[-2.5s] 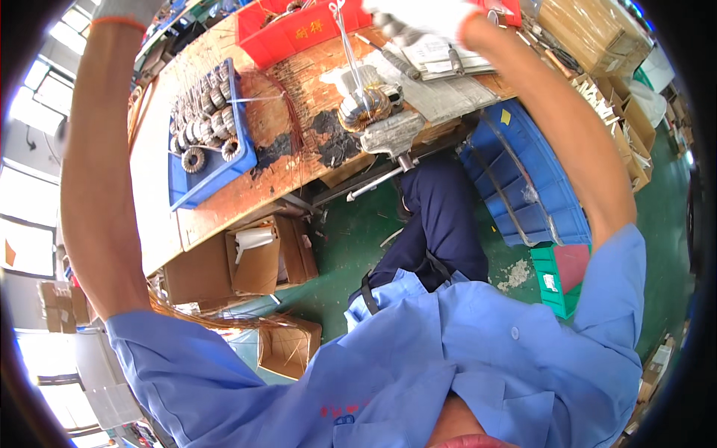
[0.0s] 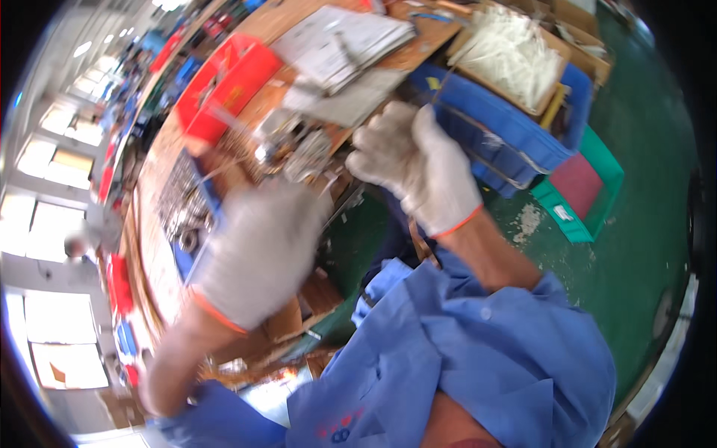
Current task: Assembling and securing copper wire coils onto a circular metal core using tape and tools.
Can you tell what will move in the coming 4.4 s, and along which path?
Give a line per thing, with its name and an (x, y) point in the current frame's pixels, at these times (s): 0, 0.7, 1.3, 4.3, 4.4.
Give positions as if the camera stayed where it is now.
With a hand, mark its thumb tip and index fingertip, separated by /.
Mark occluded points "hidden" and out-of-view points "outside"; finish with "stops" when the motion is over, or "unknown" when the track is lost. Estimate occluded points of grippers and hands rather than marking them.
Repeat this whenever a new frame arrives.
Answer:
long copper wire strand: hidden (438, 133) (384, 156) (319, 178) (319, 180)
left hand: (305, 229)/(311, 199) (355, 302)/(356, 292) (387, 171)/(400, 169) (305, 144)/(289, 126) (306, 144)/(289, 127)
right hand: (430, 105)/(390, 113) (432, 158)/(414, 175) (391, 211)/(377, 233) (348, 195)/(347, 187) (352, 201)/(349, 191)

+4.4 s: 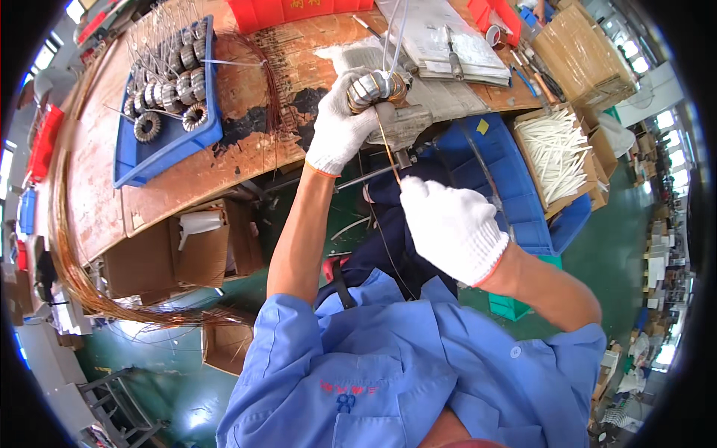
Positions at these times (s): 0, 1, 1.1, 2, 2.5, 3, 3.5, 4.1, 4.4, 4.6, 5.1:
long copper wire strand: (392, 159) (338, 47) (350, 45) (342, 58) (340, 54) (379, 188) (354, 129) (388, 24) (386, 53) (362, 76) (378, 131)
tape-wrapped hook tool: (454, 56) (454, 56) (454, 56) (474, 95) (463, 174) (459, 171) (443, 189) (416, 138) (422, 141) (418, 147) (436, 227)
left hand: (391, 110)/(377, 78) (373, 96)/(381, 97) (358, 91)/(380, 100) (351, 77)/(363, 81) (339, 73)/(351, 68) (323, 78)/(328, 57) (352, 30)/(362, 36) (375, 2)/(371, 10) (345, 97)/(355, 117) (350, 113)/(358, 145) (349, 110)/(349, 147)
right hand: (418, 204)/(421, 191) outside outside (468, 75)/(467, 82) (464, 200)/(457, 194) (459, 197)/(453, 190) (446, 215)/(439, 205) (426, 161)/(418, 159) (431, 171)/(424, 168) (424, 182)/(420, 180) (444, 274)/(439, 266)

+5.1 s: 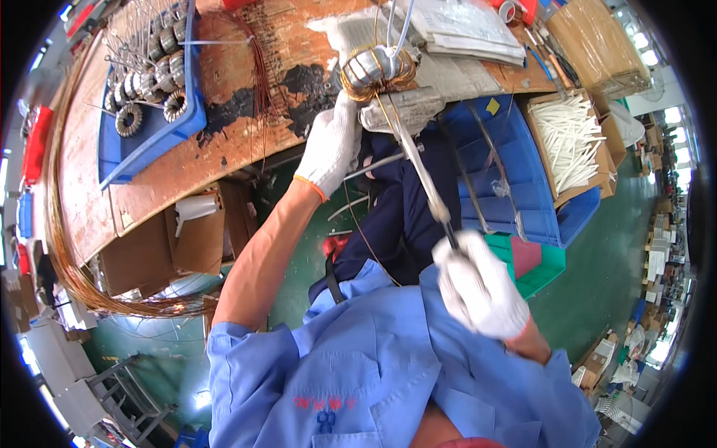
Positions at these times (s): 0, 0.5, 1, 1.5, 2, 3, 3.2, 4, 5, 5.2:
long copper wire strand: (383, 112) (434, 112) (381, 149) (404, 144) (467, 161) (215, 238) (324, 20) (233, 401) (255, 334) (278, 299)
tape-wrapped hook tool: (445, 222) (462, 377) (464, 140) (464, 192) (511, 321) (415, 103) (451, 208) (403, 373) (414, 427) (418, 234)
left hand: (349, 87)/(349, 129) (316, 84)/(324, 82) (360, 100)/(339, 87) (378, 93)/(320, 53) (388, 95)/(337, 75) outside outside outside outside outside
right hand: (451, 278)/(447, 268) (476, 394)/(468, 387) (448, 173)/(441, 160) (452, 212)/(436, 217) (497, 342)/(492, 343) (423, 141)/(430, 149) (452, 254)/(454, 254) (442, 389)/(440, 378) (454, 428)/(448, 418) (439, 284)/(428, 295)

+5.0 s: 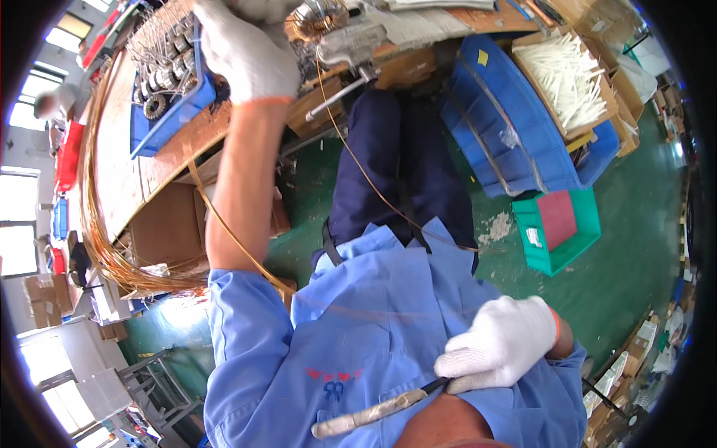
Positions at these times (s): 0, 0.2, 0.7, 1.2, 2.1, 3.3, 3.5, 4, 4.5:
long copper wire strand: (241, 244) (277, 233) (343, 49) (133, 365) (194, 18) (357, 60) (405, 122) (415, 110) outside
tape-wrapped hook tool: (420, 393) (388, 139) (406, 130) (386, 297) (379, 82) (408, 143) (466, 284) (463, 119) (366, 79)
right hand: (456, 386)/(448, 368) (401, 173)/(398, 193) (410, 169)/(419, 180) (417, 320)/(411, 304) (387, 112)/(388, 132) (421, 175)/(416, 202) (488, 321)/(473, 319) (471, 153)/(463, 177) (381, 106)/(374, 133)

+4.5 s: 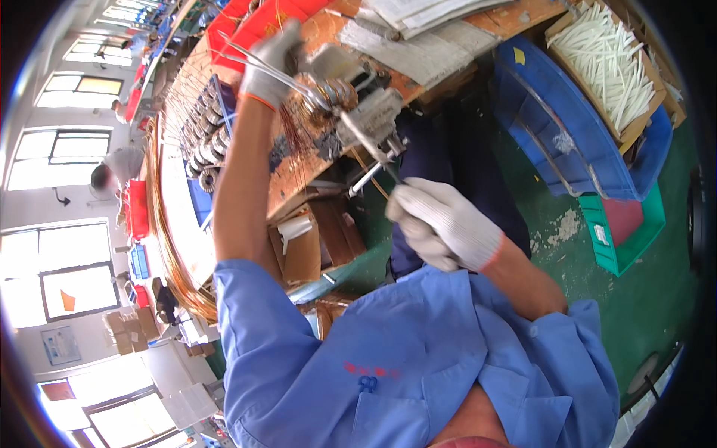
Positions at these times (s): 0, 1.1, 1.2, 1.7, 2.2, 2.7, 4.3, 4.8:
ring-shaped metal core with copper windings: (327, 102) (327, 102) (327, 102) (327, 102) (327, 102) (327, 102) (337, 99) (340, 94)
long copper wire strand: (230, 22) (422, 172) (445, 186) (361, 94) (402, 162) (312, 15) (433, 107) (433, 107)
tape-wrapped hook tool: (384, 164) (487, 296) (508, 303) (358, 141) (468, 270) (353, 131) (469, 111) (395, 39)
left hand: (294, 25)/(300, 33) (327, 22)/(350, 21) (391, 82)/(403, 79) outside/(292, 14) outside (288, 16)/(307, 32) (359, 112)/(342, 80) (361, 102)/(341, 78)
right hand: (404, 191)/(401, 220) (500, 327)/(496, 339) (520, 328)/(517, 340) (365, 167)/(349, 193) (483, 299)/(479, 318) (352, 154)/(338, 180) (493, 154)/(490, 151) (388, 175)/(374, 178)

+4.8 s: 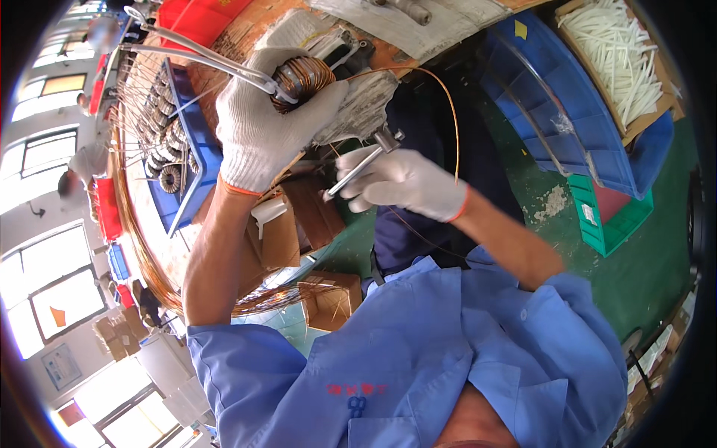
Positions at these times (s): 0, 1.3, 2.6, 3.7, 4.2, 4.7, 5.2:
ring-shaped metal core with copper windings: (301, 83) (297, 90) (298, 85) (401, 298) (281, 69) (307, 69) (313, 74)
long copper wire strand: (446, 92) (446, 92) (446, 92) (401, 272) (204, 22) (238, 35) (239, 49)
metal vise handle: (361, 168) (427, 123) (406, 134) (406, 134) (406, 134) (399, 129) (400, 138)
left hand: (330, 88)/(303, 59) (323, 99)/(298, 69) (316, 96)/(297, 61) (363, 312)/(312, 226) (319, 88)/(296, 60) (297, 50)/(297, 44) (306, 59)/(299, 57)
right hand: (368, 174)/(351, 177) (449, 63)/(443, 42) (391, 188)/(382, 182) (424, 384)/(473, 337) (228, 93)/(189, 15) (431, 89)/(432, 64) (402, 145)/(387, 132)

